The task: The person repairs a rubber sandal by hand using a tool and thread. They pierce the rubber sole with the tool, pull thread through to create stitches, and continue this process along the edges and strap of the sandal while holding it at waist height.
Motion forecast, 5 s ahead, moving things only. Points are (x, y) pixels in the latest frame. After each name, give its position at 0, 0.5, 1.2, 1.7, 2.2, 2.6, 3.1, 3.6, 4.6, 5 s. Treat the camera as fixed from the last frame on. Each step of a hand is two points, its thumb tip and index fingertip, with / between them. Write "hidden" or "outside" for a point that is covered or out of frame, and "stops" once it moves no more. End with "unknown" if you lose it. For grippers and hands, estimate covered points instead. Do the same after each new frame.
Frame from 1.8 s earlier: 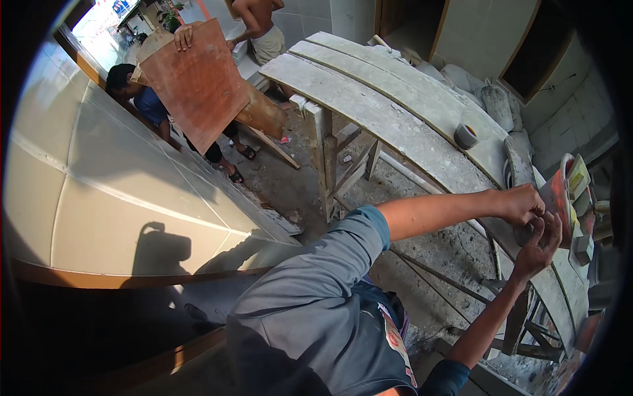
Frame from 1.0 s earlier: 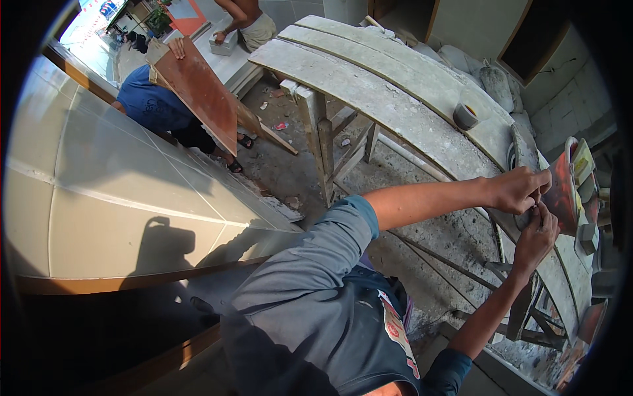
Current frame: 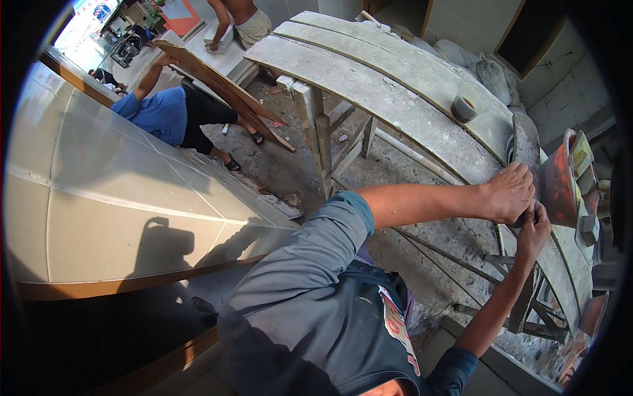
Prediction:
dusty rubber flip-flop sandal: (525, 155) (522, 164) (524, 170) (525, 175) (519, 182) (522, 181) (539, 202) (546, 269) (524, 273) (515, 271)
thin black cord: hidden hidden (519, 197) (513, 193) (511, 198) (514, 201) (545, 204) (550, 250) (527, 247) hidden
left hand: (520, 201)/(521, 191) (521, 192)/(516, 186) (509, 191)/(510, 192) (513, 172)/(512, 178) (505, 175)/(504, 182) (505, 180)/(504, 189) (526, 189)/(546, 189) (536, 256)/(553, 250) (521, 258)/(531, 253) (518, 258)/(525, 251)
right hand: (529, 200)/(527, 199) (526, 196)/(526, 196) (527, 200)/(529, 208) (526, 200)/(526, 207) (530, 196)/(530, 202) (531, 197)/(529, 204) (577, 214)/(574, 211) (543, 275)/(543, 270) (519, 283)/(518, 282) (525, 278)/(511, 269)

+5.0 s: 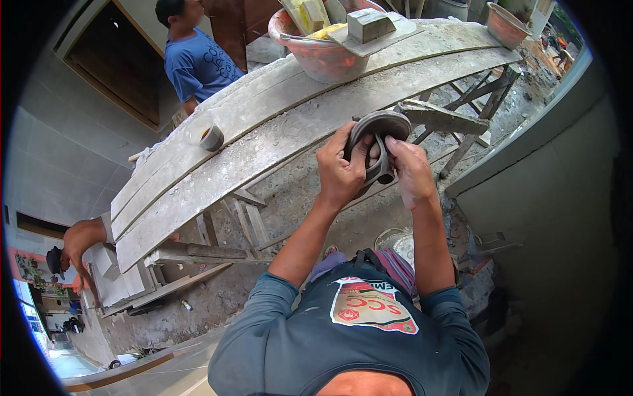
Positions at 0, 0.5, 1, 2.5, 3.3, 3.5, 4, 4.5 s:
dusty rubber flip-flop sandal: (378, 144) (366, 150) (367, 158) (365, 218) (358, 226) (358, 218) (341, 205) (344, 192)
thin black cord: hidden hidden hidden (368, 202) (359, 220) (358, 213) hidden hidden
left hand: (365, 135)/(362, 123) (348, 143)/(345, 136) (352, 150)/(348, 140) (344, 203)/(359, 195) (346, 198)/(349, 209) (343, 200)/(346, 207) (344, 179)/(344, 178) (340, 165)/(340, 161)
right hand: (391, 132)/(373, 148) (356, 166)/(363, 168) (358, 167)/(357, 163) (384, 181)/(377, 190) (384, 214)/(378, 217) (377, 206)/(374, 206) (339, 174)/(339, 166) (348, 167)/(347, 157)

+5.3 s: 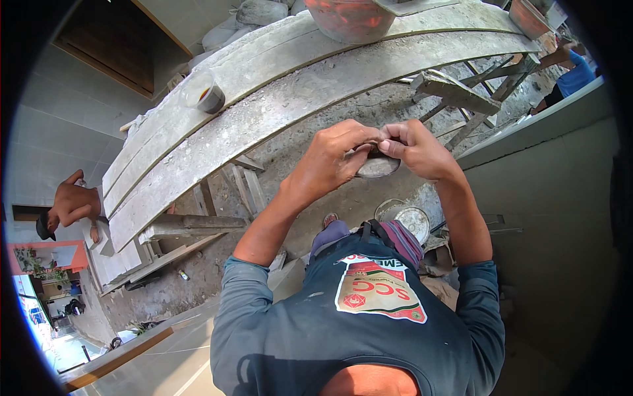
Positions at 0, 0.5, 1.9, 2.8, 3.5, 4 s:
dusty rubber flip-flop sandal: (377, 162) (368, 169) (352, 187) (382, 148) (372, 154) (374, 133)
thin black cord: hidden (372, 151) (356, 169) (356, 126) (368, 138) hidden
left hand: (364, 146)/(373, 134) (361, 143)/(368, 141) (323, 130)/(324, 133) (371, 145)/(368, 117) (353, 141)/(352, 126) (360, 130)/(351, 120)
right hand: (380, 142)/(378, 145) (374, 139)/(378, 145) (376, 158)/(383, 165) (395, 145)/(397, 130) (391, 131)/(383, 108) (371, 143)/(372, 135)

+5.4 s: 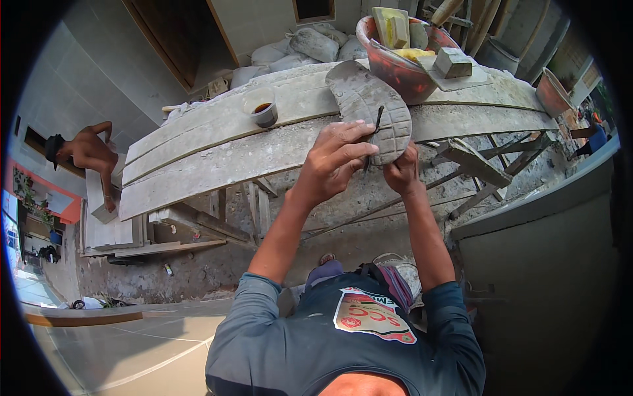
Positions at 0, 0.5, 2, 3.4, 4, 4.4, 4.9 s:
dusty rubber flip-flop sandal: (370, 109) (369, 111) (359, 107) (353, 109) stops
thin black cord: (375, 131) (384, 139) (378, 141) (384, 131) (389, 139) (385, 135) (387, 127)
left hand: (361, 159)/(371, 145) (373, 166)/(381, 157) (365, 130)/(363, 127) (379, 131)/(380, 120) (380, 133)/(393, 111) (381, 133)/(384, 106) (380, 125)/(380, 116)
right hand: (382, 155)/(371, 142) (406, 146)/(410, 129) (391, 137)/(393, 132) (396, 136)/(393, 129) (404, 139)/(404, 133) (400, 139)/(400, 131) (397, 134)/(399, 129)

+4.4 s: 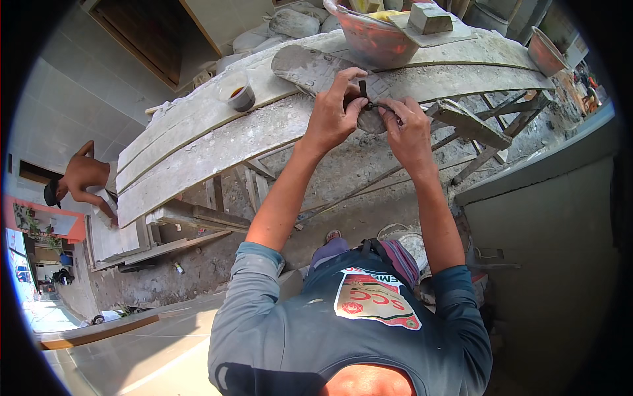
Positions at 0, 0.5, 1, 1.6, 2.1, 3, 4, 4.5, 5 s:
dusty rubber flip-flop sandal: (329, 79) (329, 79) (329, 79) (328, 78) (331, 77) (328, 79) (328, 82) (327, 83) (342, 80)
thin black cord: (368, 102) (370, 93) (369, 94) (368, 93) (371, 99) (370, 105) (373, 108) (372, 106) (379, 91)
left hand: (364, 100)/(363, 72) (363, 92)/(361, 83) (363, 90)/(364, 79) (361, 102)/(364, 78) (366, 97)/(367, 92) (365, 103)/(355, 85) (361, 115)/(363, 110) (353, 123)/(359, 116) (355, 117)/(365, 95)
right hand: (385, 105)/(385, 96) (381, 99)/(382, 94) (375, 99)/(377, 93) (370, 93)/(378, 92) (372, 94)/(379, 95) (382, 101)/(380, 99) (382, 95)/(385, 94) (384, 92)/(384, 88) (393, 97)/(393, 89)

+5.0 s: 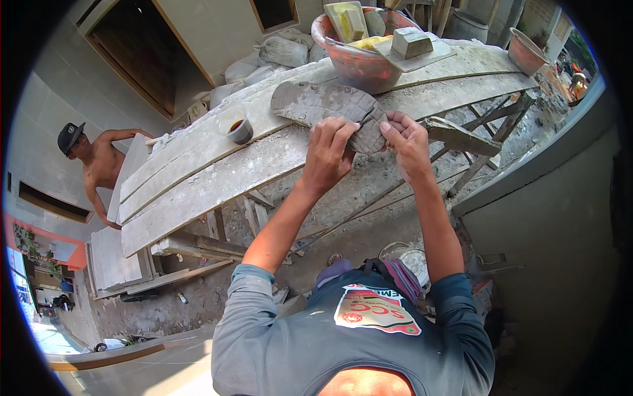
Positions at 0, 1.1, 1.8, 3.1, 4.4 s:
dusty rubber flip-flop sandal: (332, 109) (420, 243) (378, 264) (365, 249) hidden
left hand: (347, 144)/(355, 123) (432, 220)/(430, 218) (329, 252)/(323, 247) (297, 278)/(294, 274) (335, 240)/(333, 222)
right hand: (381, 122)/(380, 114) (432, 229)/(428, 235) (385, 260)/(388, 265) (407, 264)/(406, 270) (345, 183)/(352, 145)

